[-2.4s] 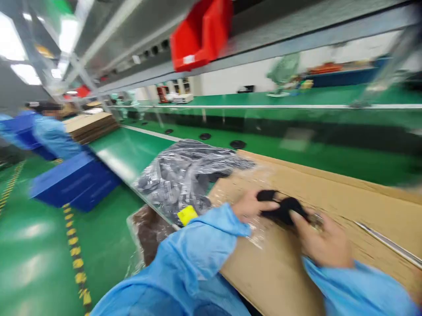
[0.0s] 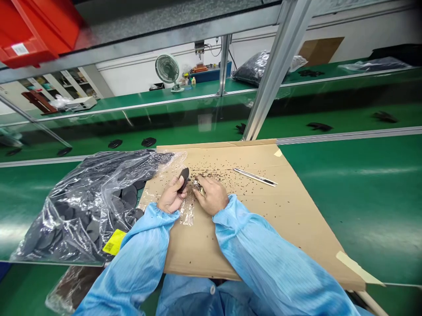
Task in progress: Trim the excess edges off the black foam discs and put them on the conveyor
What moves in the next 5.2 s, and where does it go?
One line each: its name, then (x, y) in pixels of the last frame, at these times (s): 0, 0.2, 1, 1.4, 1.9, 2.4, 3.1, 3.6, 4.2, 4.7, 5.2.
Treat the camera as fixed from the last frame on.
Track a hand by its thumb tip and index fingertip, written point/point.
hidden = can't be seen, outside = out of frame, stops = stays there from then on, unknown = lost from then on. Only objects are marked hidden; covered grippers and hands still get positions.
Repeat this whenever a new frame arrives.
black foam disc: (183, 180) (184, 180) (182, 180) (180, 190) (182, 191) (185, 191) (181, 127) hidden hidden hidden hidden
cream-handled cutting pliers: (197, 184) (197, 184) (201, 185) (193, 193) (192, 196) (193, 197) (203, 180) (207, 182) (212, 184) stops
left hand: (185, 178)/(185, 175) (186, 178)/(186, 173) (181, 175)/(181, 171) (184, 177)/(185, 177) (187, 179)/(185, 179) (189, 179)/(187, 180) (183, 131)/(185, 128) (205, 227)/(209, 221) (215, 315)/(220, 303) (193, 297)/(197, 297) outside/(229, 315)
right hand: (194, 189)/(194, 178) (195, 189)/(195, 179) (198, 189)/(197, 175) (195, 196)/(190, 182) (198, 200)/(190, 192) (199, 200)/(194, 196) (205, 183)/(204, 174) (215, 183)/(211, 180) outside outside/(202, 311) outside/(214, 314)

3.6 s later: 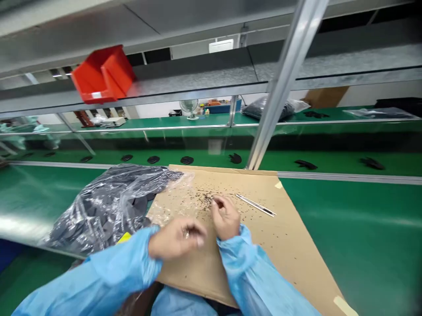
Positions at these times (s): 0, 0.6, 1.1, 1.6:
left hand: (203, 238)/(208, 234) outside outside outside
right hand: (217, 202)/(213, 200) outside outside outside

